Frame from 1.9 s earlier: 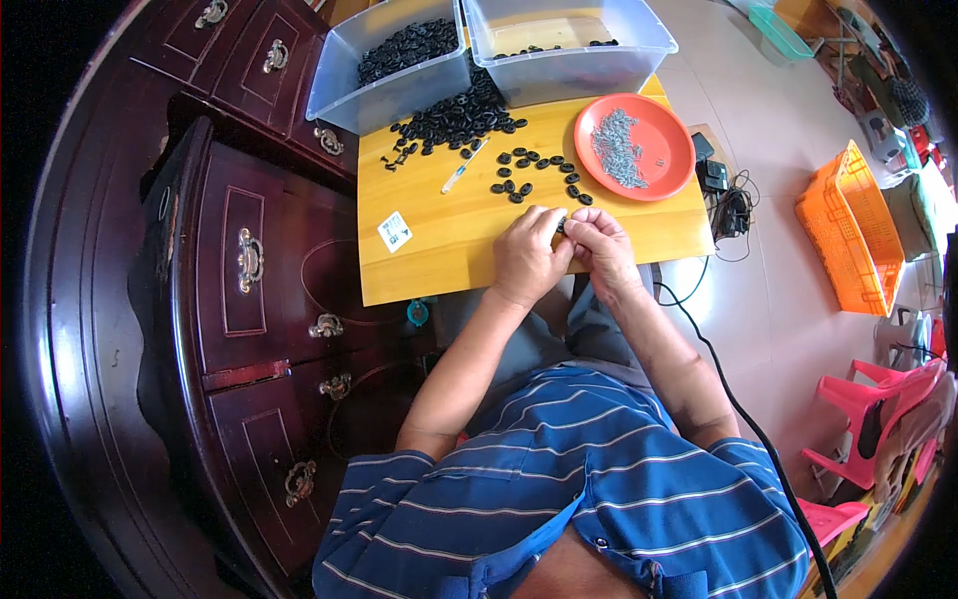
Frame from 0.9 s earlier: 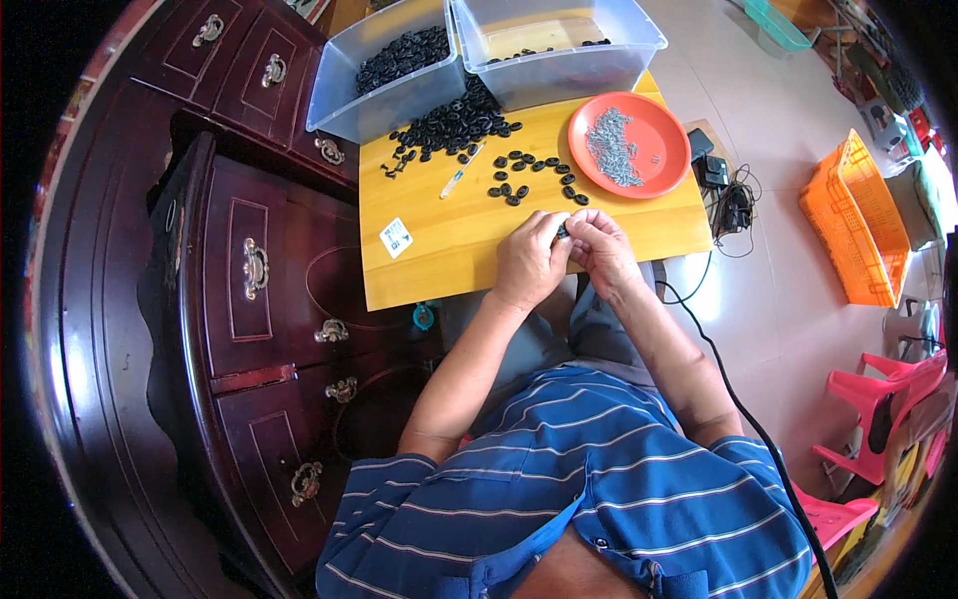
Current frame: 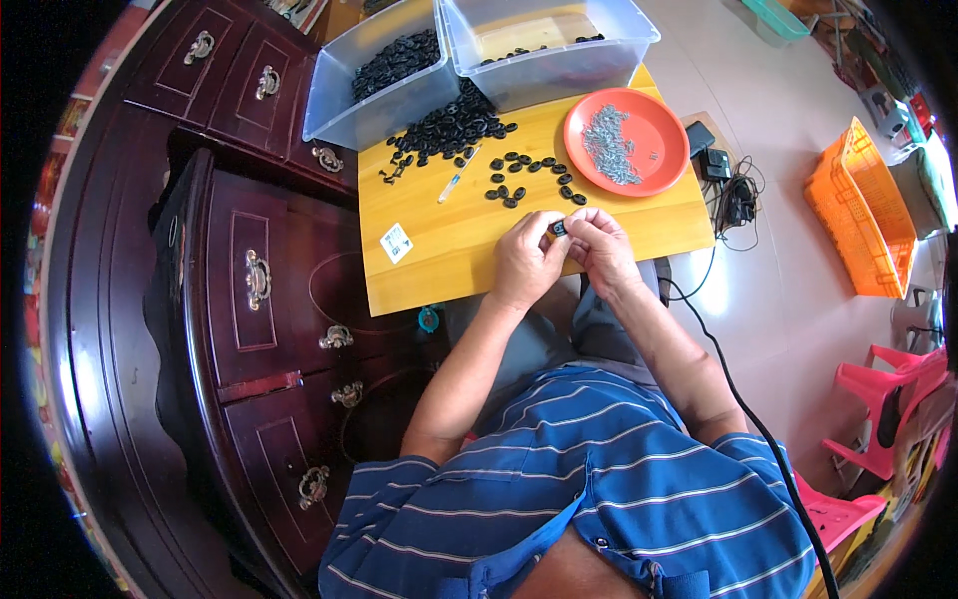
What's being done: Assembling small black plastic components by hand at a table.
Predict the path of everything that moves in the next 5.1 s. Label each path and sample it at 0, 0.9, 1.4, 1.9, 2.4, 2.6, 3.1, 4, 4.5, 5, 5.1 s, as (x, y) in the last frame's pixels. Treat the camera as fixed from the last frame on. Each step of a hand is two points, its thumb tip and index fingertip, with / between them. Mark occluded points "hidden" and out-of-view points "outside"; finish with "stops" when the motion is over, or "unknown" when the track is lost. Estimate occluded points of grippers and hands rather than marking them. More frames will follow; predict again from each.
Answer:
small black plastic plunger: hidden hidden hidden hidden hidden (521, 202) (536, 243) (544, 240) hidden hidden hidden
left hand: (565, 236)/(563, 220) (541, 243)/(543, 232) (430, 119)/(427, 98) (497, 171)/(495, 161) (492, 170)/(490, 167) (514, 203)/(513, 200) (532, 246)/(529, 246) (539, 243)/(539, 243) (616, 228)/(617, 223) (641, 145)/(641, 144) (646, 149)/(644, 148)
right hand: (571, 220)/(576, 221) (559, 232)/(560, 231) (551, 243)/(552, 242) (551, 245)/(550, 245) (549, 246)/(548, 245) (551, 239)/(549, 237) (544, 246)/(547, 248) (565, 223)/(566, 233) (628, 226)/(624, 226) stops

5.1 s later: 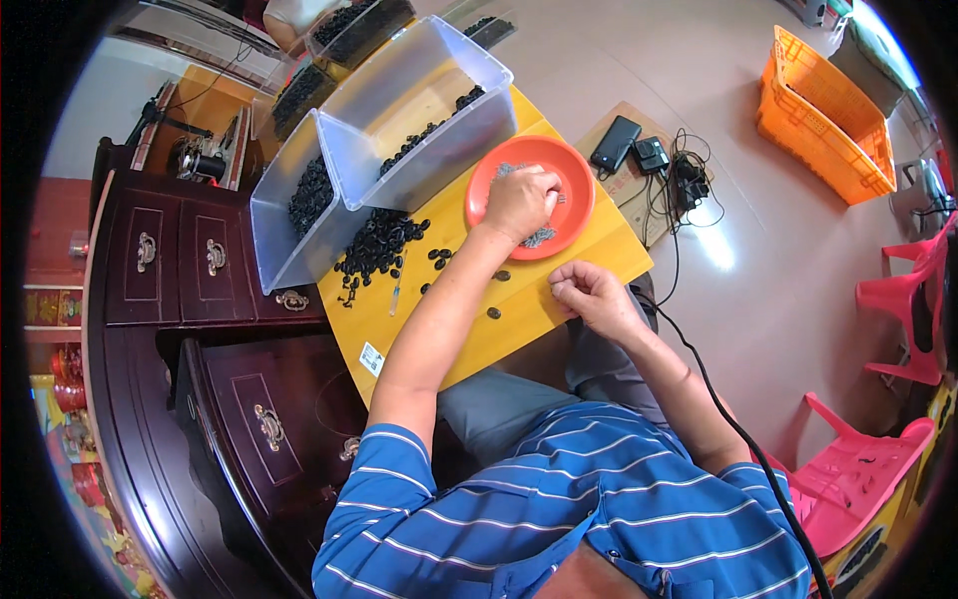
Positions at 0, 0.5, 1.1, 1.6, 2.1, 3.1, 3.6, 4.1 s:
tiny metal spring: hidden hidden hidden (508, 308) (495, 316) (504, 317) (510, 318) (521, 294)
left hand: (554, 190)/(554, 190) (560, 192)/(553, 187) (507, 226)/(508, 221) (502, 313)/(503, 308) (493, 324)/(488, 312) (504, 320)/(499, 308) (505, 319)/(502, 307) (477, 315)/(471, 299)
right hand: (557, 287)/(553, 285) (557, 285)/(554, 284) (560, 282)/(558, 281) (522, 307)/(519, 303) (510, 319)/(505, 312) (515, 316)/(512, 311) (521, 319)/(517, 314) (526, 296)/(524, 290)

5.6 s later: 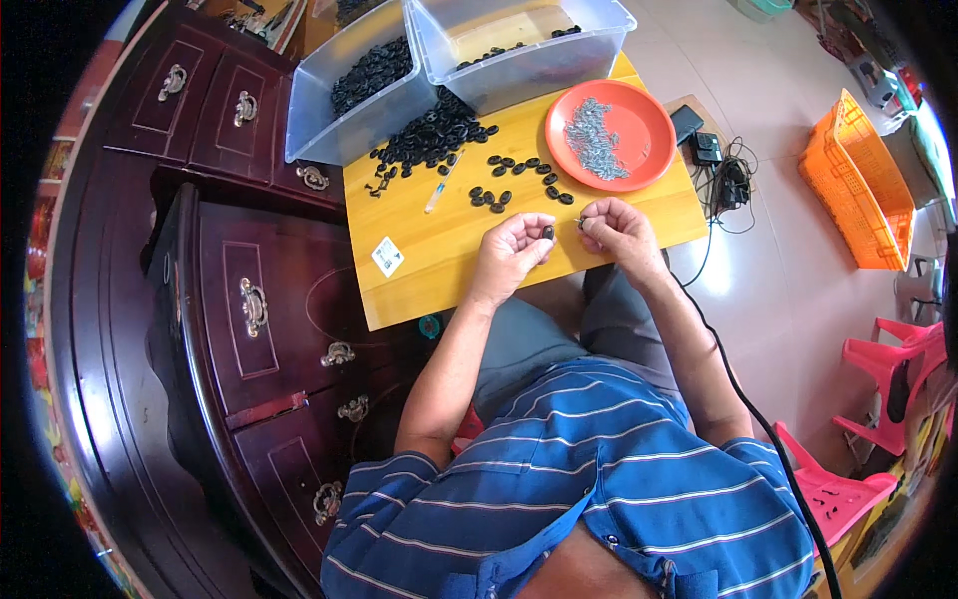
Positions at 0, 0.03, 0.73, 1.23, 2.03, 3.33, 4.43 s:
small black plastic plunger: (579, 225) (581, 224) (589, 211) (603, 204) (592, 208) (592, 201) (576, 236)
black oval plastic shell: (548, 232) (549, 232) (580, 238) (618, 267) (607, 272) (599, 272) (554, 236)
left hand: (552, 242)/(552, 223) (553, 241)/(553, 223) (587, 246)/(582, 230) (614, 268)/(613, 262) (606, 278)/(610, 266) (599, 277)/(602, 265) (555, 247)/(552, 226)
right hand: (587, 220)/(586, 217) (587, 221)/(585, 217) (598, 209)/(595, 203) (607, 210)/(605, 203) (602, 211)/(595, 207) (601, 206)/(593, 202) (584, 236)/(580, 229)

